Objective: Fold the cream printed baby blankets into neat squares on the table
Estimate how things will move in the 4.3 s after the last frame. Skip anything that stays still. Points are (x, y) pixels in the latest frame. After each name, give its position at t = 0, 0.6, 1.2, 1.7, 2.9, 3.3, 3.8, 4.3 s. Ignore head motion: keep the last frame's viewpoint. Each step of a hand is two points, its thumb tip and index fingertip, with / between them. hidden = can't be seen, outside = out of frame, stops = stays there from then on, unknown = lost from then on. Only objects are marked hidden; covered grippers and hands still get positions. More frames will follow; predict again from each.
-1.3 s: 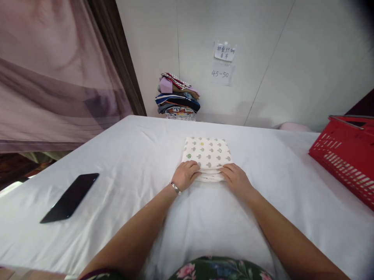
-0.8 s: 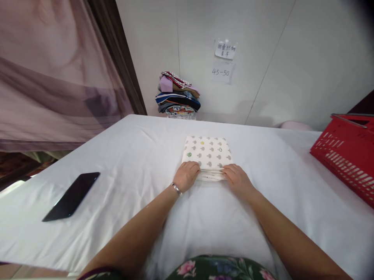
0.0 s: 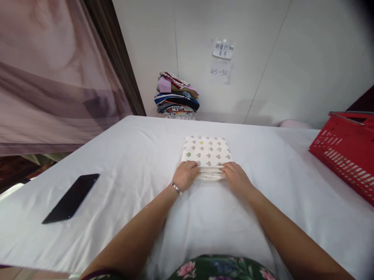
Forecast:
left hand: (199, 171)/(200, 172) (201, 173)/(203, 170) (207, 174)/(206, 171) (205, 170)/(205, 171) (206, 171)/(206, 172) (206, 170)/(205, 171) (205, 168)/(204, 170) (203, 173)/(207, 172)

